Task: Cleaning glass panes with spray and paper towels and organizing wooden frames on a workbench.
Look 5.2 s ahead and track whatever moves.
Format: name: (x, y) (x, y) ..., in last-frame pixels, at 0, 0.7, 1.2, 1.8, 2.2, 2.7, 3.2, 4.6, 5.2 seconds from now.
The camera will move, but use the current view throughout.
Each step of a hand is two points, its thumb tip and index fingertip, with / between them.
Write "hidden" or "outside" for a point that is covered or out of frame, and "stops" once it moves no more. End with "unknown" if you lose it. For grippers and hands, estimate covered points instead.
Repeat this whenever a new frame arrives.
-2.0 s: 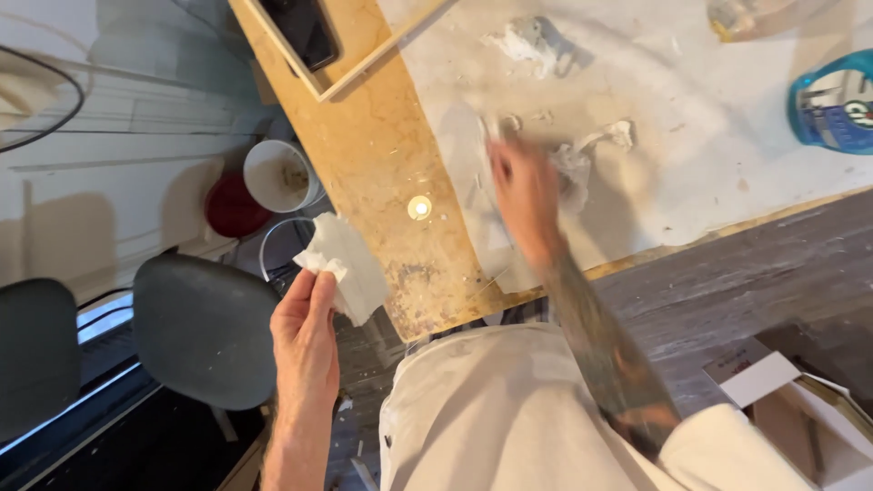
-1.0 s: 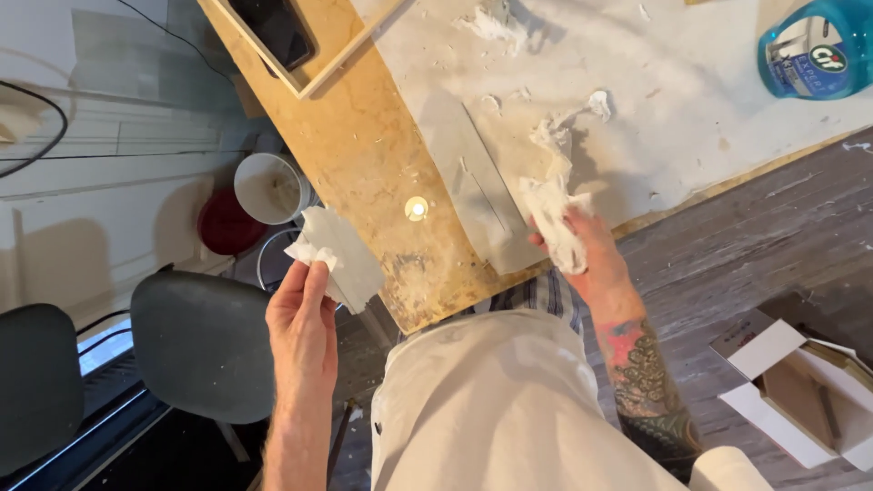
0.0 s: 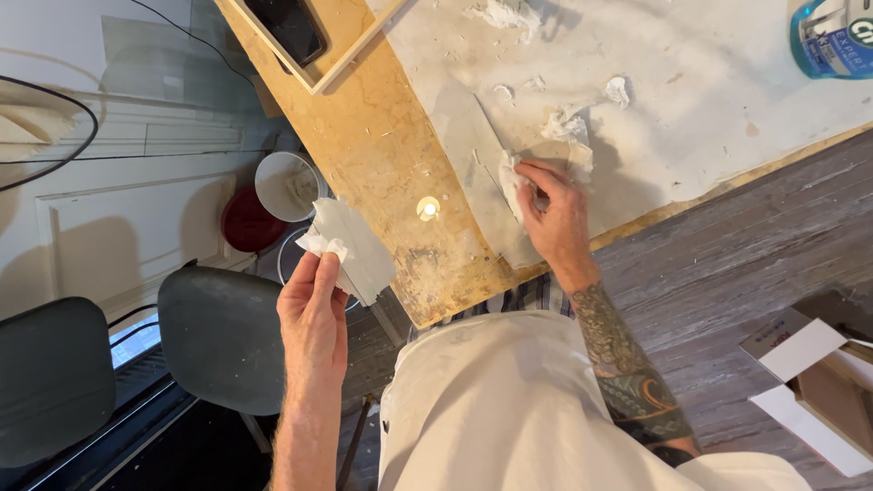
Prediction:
large crumpled paper towel: (516, 181) (382, 320) (514, 237) (459, 246) (402, 312) (503, 161) (288, 188) hidden (549, 266)
left hand: (332, 258)/(338, 238) (335, 253)/(342, 235) (334, 257)/(342, 239) (337, 253)/(344, 237) (333, 258)/(339, 241) (336, 259)/(338, 237) (332, 258)/(336, 284) (328, 253)/(327, 293) (333, 258)/(329, 240)
right hand: (518, 190)/(512, 174) (424, 316)/(406, 299) (494, 240)/(491, 235) (461, 270)/(459, 267) (437, 296)/(435, 295) (486, 186)/(476, 175) (354, 201)/(323, 175) (501, 177)/(496, 165) (561, 269)/(556, 260)

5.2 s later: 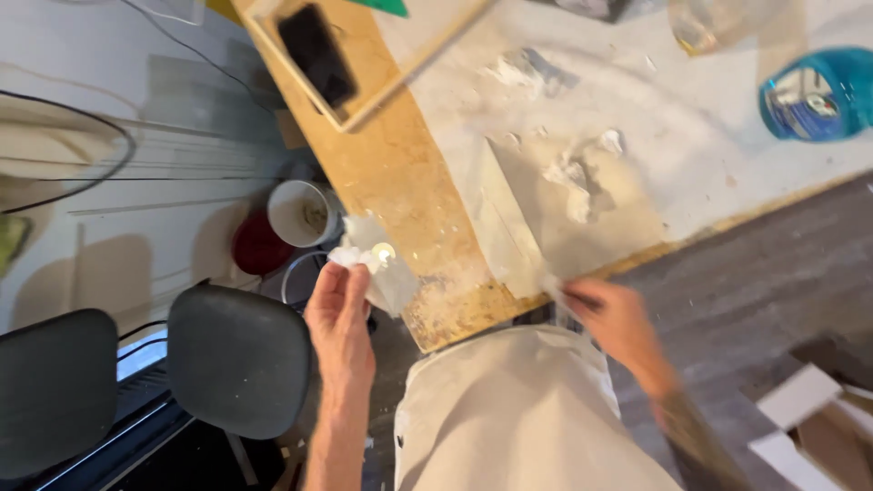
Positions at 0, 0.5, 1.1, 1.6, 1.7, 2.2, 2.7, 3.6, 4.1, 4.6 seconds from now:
clear glass pane: (439, 235) (445, 242) (474, 243) (534, 278) (525, 268) (499, 261) (451, 255) (458, 234) (459, 242) (454, 243)
folded white paper towel: (374, 265) (377, 266) (399, 261) (530, 276) (524, 273) (490, 253) (454, 253) (430, 269) (424, 275) (413, 274)
large crumpled paper towel: (554, 289) (628, 272) (677, 139) (693, 135) stops
blue Cif spray bottle: (818, 95) (818, 95) (818, 95) (818, 95) (818, 95) (818, 95) (831, 66) (663, 188) (600, 243) (689, 217)
left hand: (360, 269)/(356, 253) (377, 269)/(367, 255) (404, 254)/(388, 254) (537, 269)/(534, 295) (539, 275)/(528, 294) (495, 253)/(500, 271) (428, 314)/(452, 272) (387, 277)/(414, 258) (333, 302)/(403, 252) (318, 301)/(389, 258)
right hand: (565, 292)/(561, 284) (639, 280)/(634, 268) (697, 159)/(710, 122) outside outside outside outside (708, 265)/(686, 240) (618, 320)/(621, 309) (694, 244)/(710, 262)

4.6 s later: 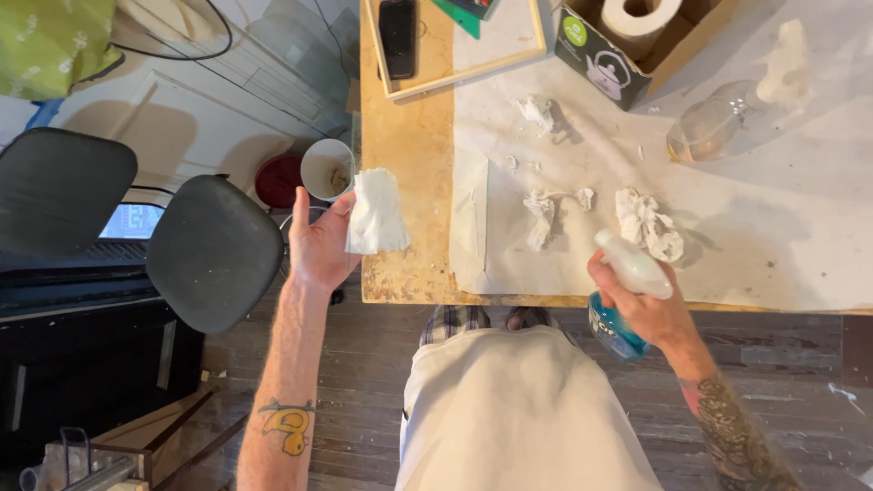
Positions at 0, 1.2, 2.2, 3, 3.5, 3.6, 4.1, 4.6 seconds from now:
clear glass pane: (417, 205) (410, 196) (392, 197) (388, 191) (389, 191) (388, 191) (389, 193) (401, 194)
folded white paper towel: (377, 211) (360, 205) (346, 204) (342, 199) stops
small stained paper towel wad: (537, 115) (537, 115) (481, 161) (370, 132) (478, 161) (451, 158) (481, 172) (356, 179)
blue Cif spray bottle: (625, 300) (770, 237) stops
left hand: (298, 191)/(365, 191) (300, 181)/(350, 190) (298, 177)/(335, 190) (286, 174)/(336, 185) (279, 171)/(335, 183) stops
right hand: (581, 274)/(590, 297) (630, 212)/(647, 205) (482, 166)/(487, 161) (368, 147)/(374, 135) (471, 174)/(481, 164) (442, 173)/(451, 161) (465, 189)/(476, 181) (360, 203)/(364, 194)

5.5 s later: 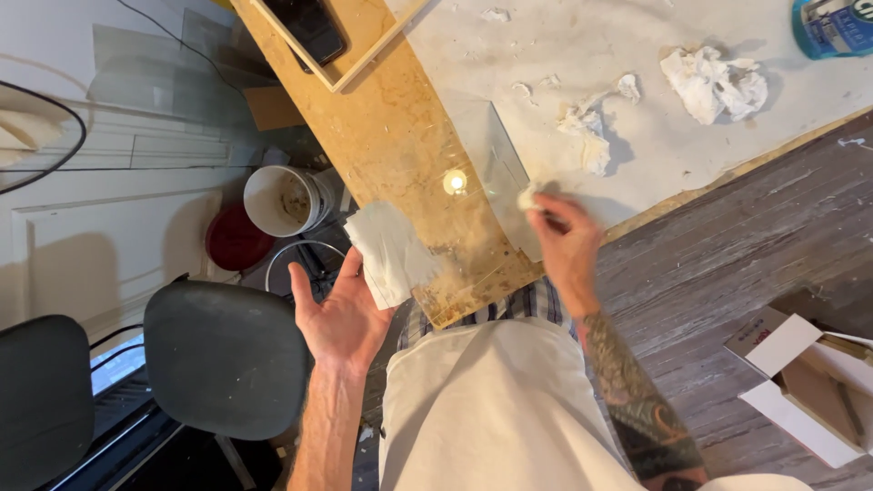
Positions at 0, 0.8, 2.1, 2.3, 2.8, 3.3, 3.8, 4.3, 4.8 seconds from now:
clear glass pane: (439, 207) (439, 206) (439, 212) (435, 215) (431, 212) (444, 206) (455, 201) (435, 205) (432, 208)
folded white paper towel: (389, 252) (388, 251) (383, 242) (392, 254) (394, 254) (407, 241) (392, 251) (389, 248) (379, 257)
large crumpled paper towel: (713, 83) (713, 83) (713, 83) (713, 83) (713, 83) (713, 83) (713, 83) (597, 98) (490, 111)
small stained paper towel wad: (531, 198) (422, 288) (325, 266) (510, 129) (491, 115) (219, 241) (518, 54) stops
left hand: (287, 271)/(368, 238) (278, 268)/(365, 237) (275, 279)/(349, 256) (277, 273)/(367, 243) (275, 270)/(370, 238) (284, 267)/(369, 237) (286, 264)/(360, 245) (286, 263)/(361, 240) (360, 270)/(359, 249)
right hand: (521, 214)/(527, 200) (437, 313)/(432, 308) (354, 284)/(350, 267) (498, 147)/(507, 133) (452, 144)/(460, 131) (255, 252)/(244, 224) (597, 84)/(620, 51) (605, 108)/(614, 93) (492, 122)/(497, 109)

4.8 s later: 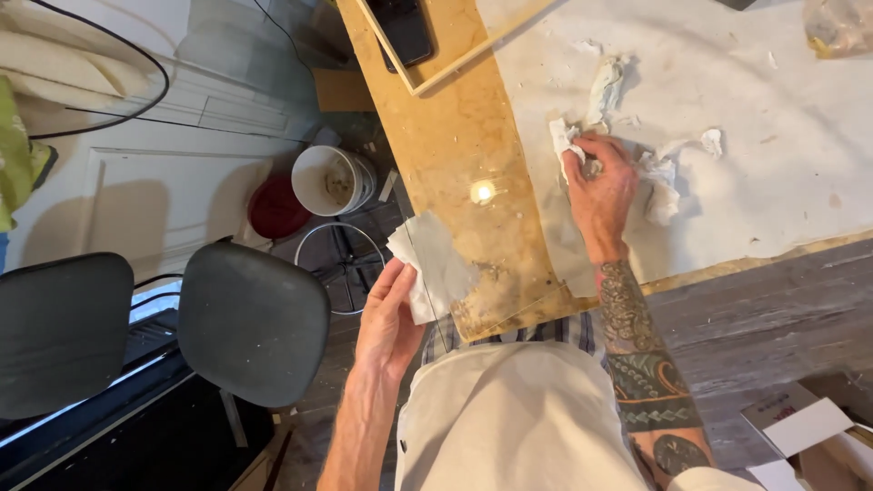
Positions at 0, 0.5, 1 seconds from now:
folded white paper towel: (431, 266) (418, 284) (426, 273)
large crumpled paper towel: (566, 145) (374, 179) (423, 171)
right hand: (565, 155)/(574, 143) (413, 200)/(407, 182) (442, 192)/(440, 173)

